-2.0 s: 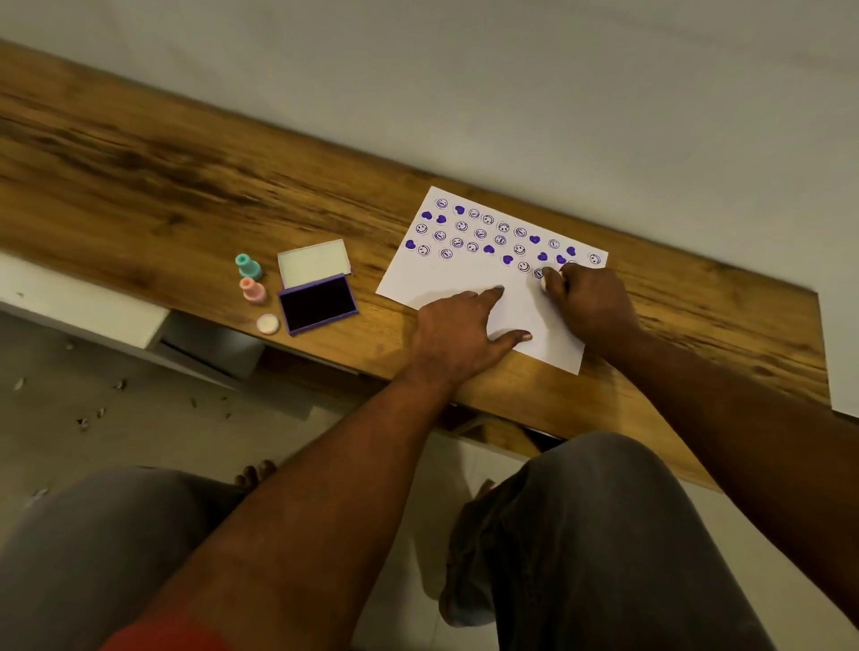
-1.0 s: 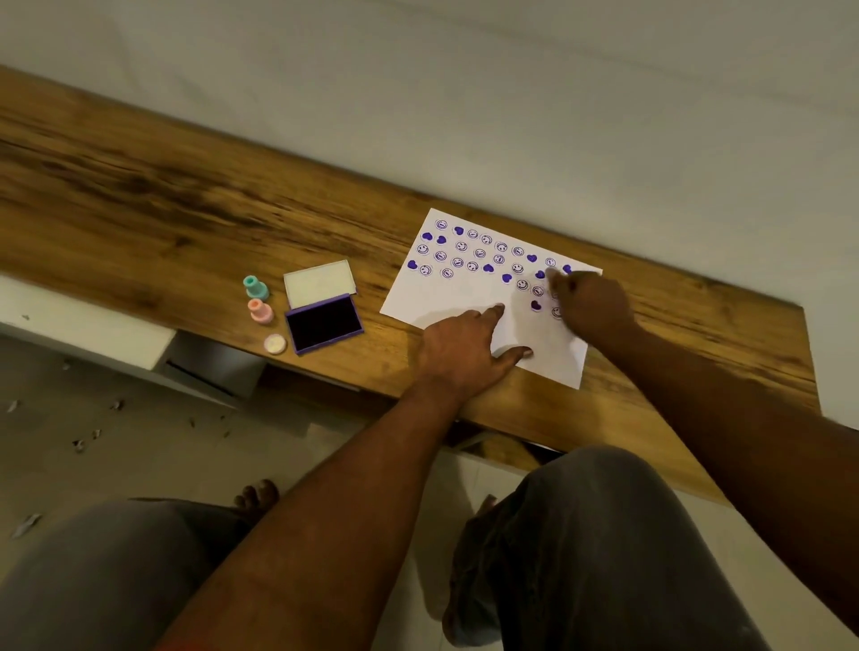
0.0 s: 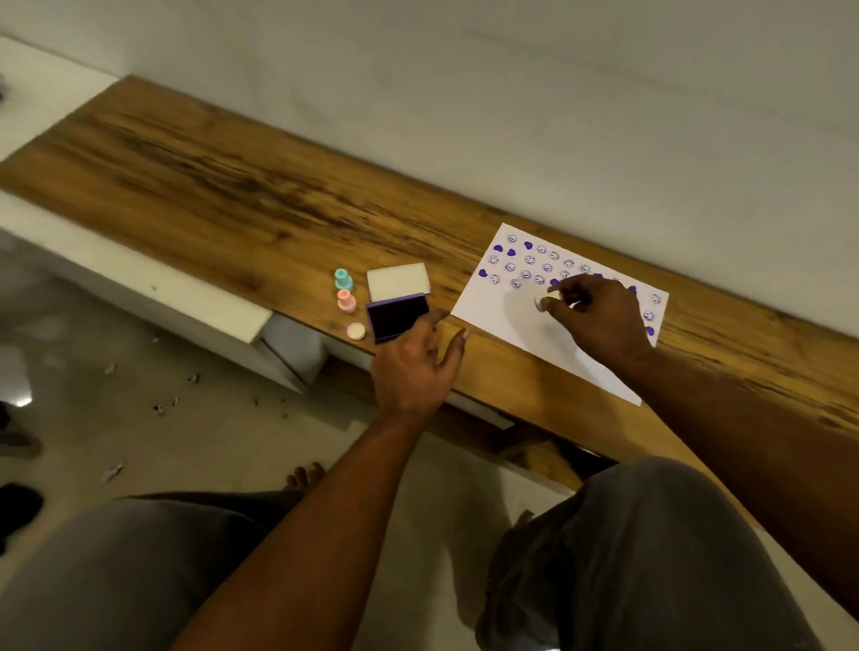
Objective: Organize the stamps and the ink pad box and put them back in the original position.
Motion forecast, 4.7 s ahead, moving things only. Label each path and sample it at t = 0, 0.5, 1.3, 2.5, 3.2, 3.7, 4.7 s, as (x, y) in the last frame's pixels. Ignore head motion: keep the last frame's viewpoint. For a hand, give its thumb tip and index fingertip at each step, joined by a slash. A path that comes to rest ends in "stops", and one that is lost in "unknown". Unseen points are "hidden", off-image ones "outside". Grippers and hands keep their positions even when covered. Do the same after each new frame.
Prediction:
cream stamp: (549, 299) (352, 315) hidden (348, 318) stops
left hand: (461, 330)/(440, 313) (354, 333)/(330, 323) (360, 335)/(334, 318) (394, 334)/(359, 320) (390, 335)/(360, 322) (385, 342)/(360, 324) (378, 328)/(362, 326)
right hand: (539, 297)/(551, 292) (349, 318)/(350, 302) (349, 321)/(354, 312) (390, 288)/(387, 258) (395, 330)/(387, 297) (396, 345)/(390, 309) (408, 343)/(411, 299)

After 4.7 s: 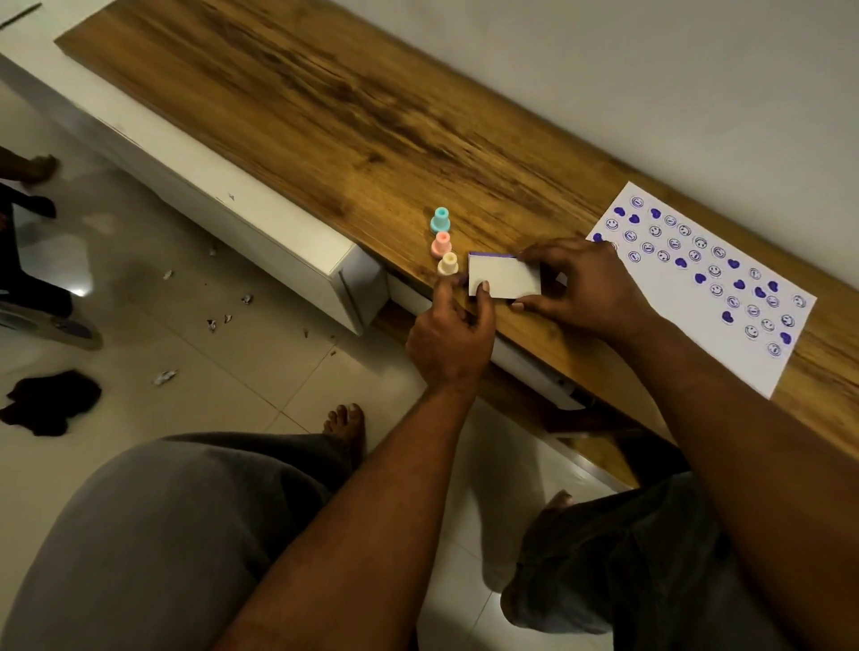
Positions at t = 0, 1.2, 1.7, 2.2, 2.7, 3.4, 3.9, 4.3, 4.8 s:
purple ink pad box with white lid: (505, 276) (510, 233) (569, 165) (575, 167) (561, 159) (529, 140) stops
teal stamp: (440, 219) (440, 219) (440, 219) (440, 219) (440, 219) (440, 219) (413, 212) (529, 129) (552, 129)
left hand: (481, 283)/(460, 277) (498, 281)/(504, 307) (549, 252)/(543, 253) (545, 251)/(536, 250) (449, 213)/(447, 205) (390, 244)/(391, 233) (409, 239)/(401, 232) stops
right hand: (513, 305)/(520, 255) (493, 259)/(531, 207) (552, 197)/(589, 151) (562, 203)/(602, 147) (510, 168)/(517, 137) (445, 224)/(412, 197) (423, 221)/(409, 214) (521, 148)/(546, 129) (541, 146)/(575, 133)

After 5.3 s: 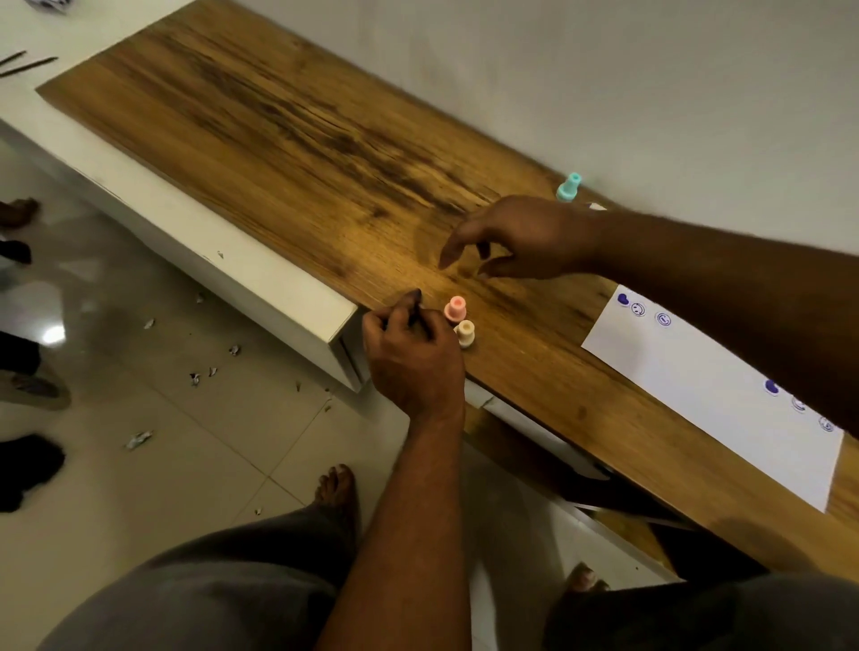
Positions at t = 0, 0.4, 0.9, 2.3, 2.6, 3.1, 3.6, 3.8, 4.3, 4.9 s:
cream stamp: (464, 333) (464, 333) (464, 333) (464, 333) (464, 333) (519, 224) (542, 220) stops
pink stamp: (455, 309) (455, 309) (448, 307) (557, 204) stops
left hand: (425, 304)/(416, 291) (425, 304)/(417, 293) (425, 303)/(413, 292) (426, 302)/(413, 290) (421, 306)/(413, 292) (421, 304)/(411, 291) (421, 304)/(413, 289) (421, 305)/(414, 289) (419, 308)/(414, 291) (511, 331)/(500, 309)
right hand: (484, 279)/(442, 261) (472, 296)/(431, 295) (458, 309)/(433, 297) (526, 213)/(547, 198) (470, 351)/(456, 312) (508, 230)/(527, 218) (524, 226)/(563, 219) (551, 204)/(591, 199) (576, 265)/(616, 201) (720, 295)/(753, 256)

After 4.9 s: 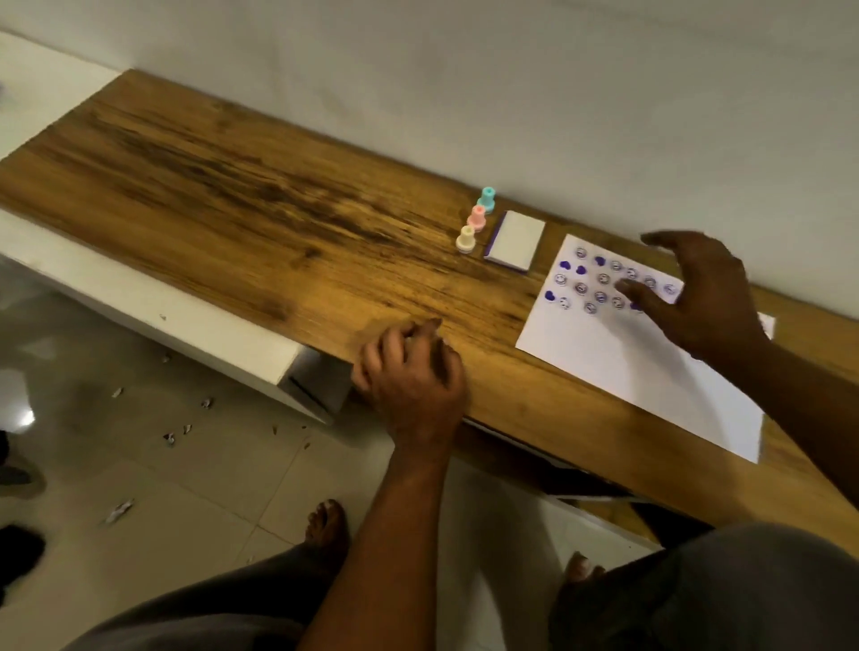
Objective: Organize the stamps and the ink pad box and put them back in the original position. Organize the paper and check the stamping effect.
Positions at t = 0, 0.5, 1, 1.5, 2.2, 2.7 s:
left hand: (446, 344)/(433, 326) (533, 360)/(516, 327) (533, 365)/(514, 333) (530, 364)/(513, 340) (528, 363)/(514, 327) (547, 356)/(515, 311)
right hand: (623, 280)/(649, 240) (800, 364)/(804, 341) (775, 370)/(785, 341) (771, 369)/(780, 331) (773, 366)/(791, 332) (766, 363)/(801, 328)

